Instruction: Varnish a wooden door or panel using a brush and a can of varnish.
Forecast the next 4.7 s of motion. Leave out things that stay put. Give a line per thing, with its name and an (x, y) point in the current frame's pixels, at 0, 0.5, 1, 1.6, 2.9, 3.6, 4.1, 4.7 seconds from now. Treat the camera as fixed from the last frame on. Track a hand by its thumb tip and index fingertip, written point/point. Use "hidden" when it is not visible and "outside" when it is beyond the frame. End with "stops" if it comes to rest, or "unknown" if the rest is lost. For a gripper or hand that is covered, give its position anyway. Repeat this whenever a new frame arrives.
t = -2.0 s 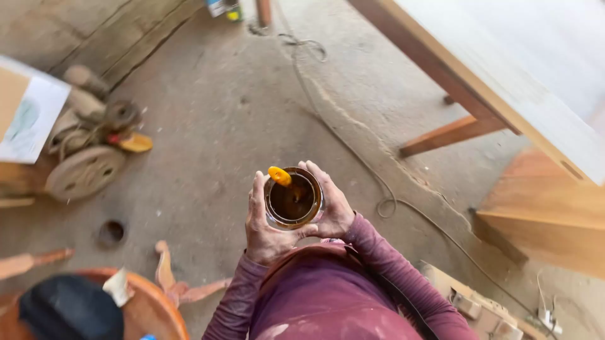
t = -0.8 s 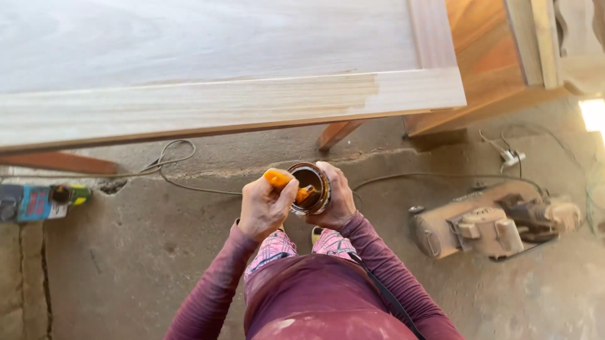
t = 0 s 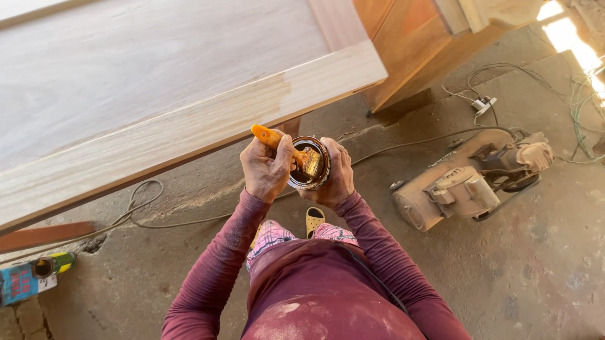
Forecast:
open metal varnish can: (308, 163) (350, 142) (366, 93) (379, 19) (366, 3) outside (286, 11) outside
yellow-handled paintbrush: (286, 148) (333, 119) (346, 70) (342, 3) outside (275, 72) outside (349, 61)
left hand: (289, 138)/(288, 138) (332, 105)/(333, 110) (345, 60)/(343, 63) outside/(340, 2) outside (267, 69)/(265, 74) outside (358, 62)/(345, 53)
right hand: (300, 186)/(324, 141) (339, 164)/(373, 121) (352, 116)/(386, 72) (363, 46)/outside (372, 27)/outside (334, 4)/outside (305, 24)/outside outside

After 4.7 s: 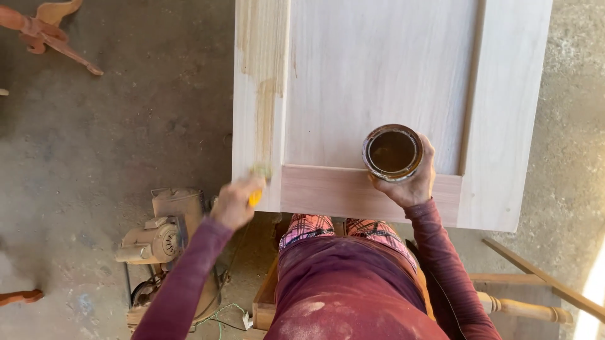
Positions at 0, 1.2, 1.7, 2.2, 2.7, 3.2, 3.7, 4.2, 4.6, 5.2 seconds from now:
open metal varnish can: (392, 153) (401, 157) (405, 159) (400, 161) (411, 173) (399, 162) (404, 169) (379, 152) (392, 174) (378, 163)
yellow-handled paintbrush: (257, 187) (276, 87) (275, 88) (267, 179) (250, 48) (249, 147) (241, 47) (242, 185) (252, 40) (236, 211)
left hand: (254, 196)/(266, 187) (277, 95)/(280, 86) (277, 95)/(279, 86) (270, 186)/(269, 187) (253, 49)/(255, 43) (253, 156)/(251, 152) (242, 49)/(246, 40) (242, 190)/(243, 189) (253, 45)/(253, 42) (235, 210)/(239, 207)
right hand: (371, 177)/(407, 134) (373, 175)/(423, 141) (375, 178)/(427, 143) (374, 178)/(423, 144) (382, 191)/(437, 161) (370, 183)/(423, 147) (373, 187)/(428, 155) (353, 171)/(400, 139) (362, 192)/(415, 162) (352, 183)/(400, 149)

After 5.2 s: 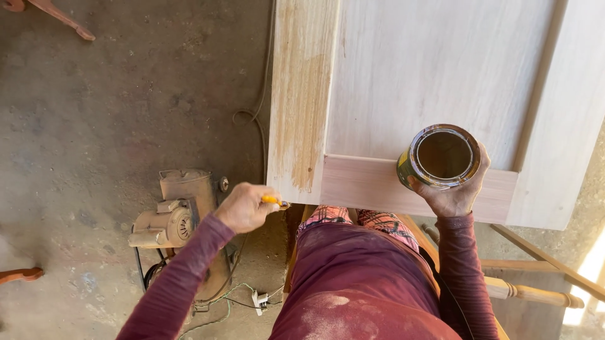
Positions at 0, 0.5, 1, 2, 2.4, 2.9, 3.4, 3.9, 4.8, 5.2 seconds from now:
open metal varnish can: (441, 157) (453, 168) (439, 159) (456, 150) (496, 158) (503, 167) (489, 177) (465, 182) (444, 186) (438, 192)
yellow-handled paintbrush: (275, 201) (279, 84) (271, 194) (284, 178) (290, 192) (296, 192) (296, 208) (289, 217) (272, 184) (291, 208)
left hand: (274, 200)/(278, 197) (284, 84)/(285, 79) (271, 200)/(275, 200) (288, 180)/(289, 171) (289, 186)/(287, 190) (293, 188)/(289, 194) (291, 201)/(289, 210) (285, 210)/(283, 218) (277, 181)/(273, 179) (293, 205)/(291, 204)
right hand: (410, 177)/(469, 143) (417, 189)/(481, 155) (406, 183)/(467, 145) (428, 182)/(481, 133) (465, 187)/(509, 139) (476, 200)/(525, 147) (462, 205)/(511, 153) (442, 214)/(487, 155) (478, 176)/(435, 160) (477, 176)/(425, 164)

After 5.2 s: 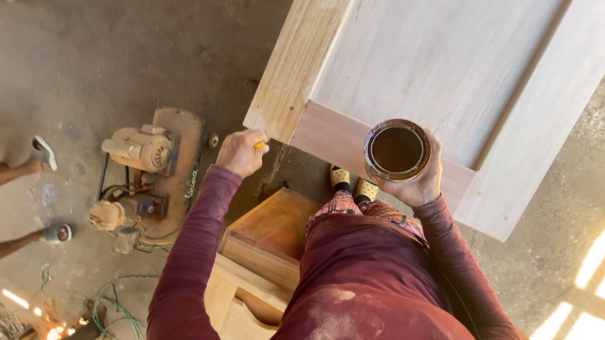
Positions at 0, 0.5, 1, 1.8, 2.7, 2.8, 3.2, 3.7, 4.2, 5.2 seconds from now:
open metal varnish can: (397, 151) (386, 151) (374, 151) (384, 155) (404, 160) (404, 156) (403, 164) (415, 164) (422, 166) (423, 161)
yellow-handled paintbrush: (263, 144) (266, 145) (247, 126) (240, 110) (274, 144) (281, 129) (323, 59) (286, 140) (271, 151) (300, 106)
left hand: (266, 142)/(264, 139) (266, 145)/(269, 144) (251, 130)/(252, 129) (244, 118)/(248, 115) (274, 151)/(276, 150) (281, 136)/(284, 137) (324, 66)/(327, 63) (290, 143)/(291, 139) (275, 157)/(275, 155) (305, 112)/(305, 105)
right hand: (433, 135)/(394, 127) (367, 180)/(402, 129) (370, 173)/(373, 134) (377, 183)/(387, 138) (375, 183)/(427, 141) (392, 181)/(408, 140) (372, 187)/(422, 146) (387, 186)/(426, 145) (385, 182)/(443, 149) (398, 176)/(450, 146)

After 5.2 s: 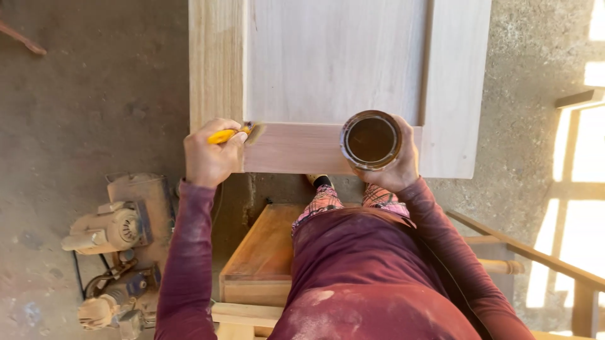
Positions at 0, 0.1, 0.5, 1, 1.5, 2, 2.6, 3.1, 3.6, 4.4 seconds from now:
open metal varnish can: (371, 141) (370, 143) (400, 148) (425, 154) (421, 149) (416, 150) (413, 149) (410, 150) (404, 154) (416, 144)
yellow-handled paintbrush: (236, 134) (256, 142) (405, 152) (423, 154) (431, 143) (430, 139) (420, 133) (411, 131) (409, 125) (393, 141)
left hand: (243, 138)/(240, 131) (260, 142)/(253, 132) (415, 154)/(410, 145) (430, 158)/(428, 146) (448, 138)/(433, 137) (438, 126)/(434, 125) (425, 117)/(422, 116) (414, 114)/(411, 115) (410, 105)/(407, 107) (391, 123)/(388, 125)
right hand: (354, 164)/(388, 118) (369, 167)/(367, 129) (384, 178)/(415, 120) (406, 183)/(441, 127) (395, 175)/(436, 124) (394, 175)/(435, 125) (391, 176)/(434, 124) (390, 176)/(432, 125) (389, 179)/(429, 127) (395, 170)/(441, 122)

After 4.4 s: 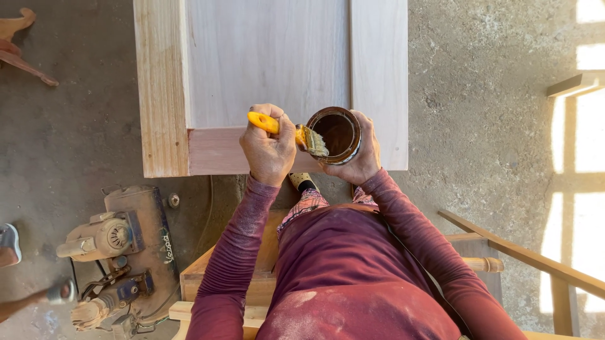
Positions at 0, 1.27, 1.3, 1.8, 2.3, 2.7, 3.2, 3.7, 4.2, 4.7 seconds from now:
open metal varnish can: (334, 136) (344, 132) (345, 132) (359, 126) (345, 136) (351, 133) (388, 120) (426, 118) stops
yellow-handled paintbrush: (288, 132) (295, 149) (292, 146) (276, 131) (330, 129) (345, 138) (297, 134) (227, 156) (263, 170) (344, 185)
left hand: (284, 115)/(279, 117) (303, 141)/(296, 141) (302, 139)/(295, 139) (276, 119)/(266, 121) (340, 129)/(336, 123) (357, 131)/(351, 128) (300, 126)/(292, 127) (228, 150)/(225, 151) (263, 163)/(263, 164) (346, 184)/(341, 178)
right hand: (320, 163)/(352, 112) (329, 160)/(361, 111) (331, 159)/(363, 111) (343, 153)/(379, 107) (335, 163)/(365, 110) (337, 161)/(367, 108) (376, 147)/(394, 102) (400, 138)/(448, 100) (404, 141)/(449, 103) (403, 144)/(450, 103)

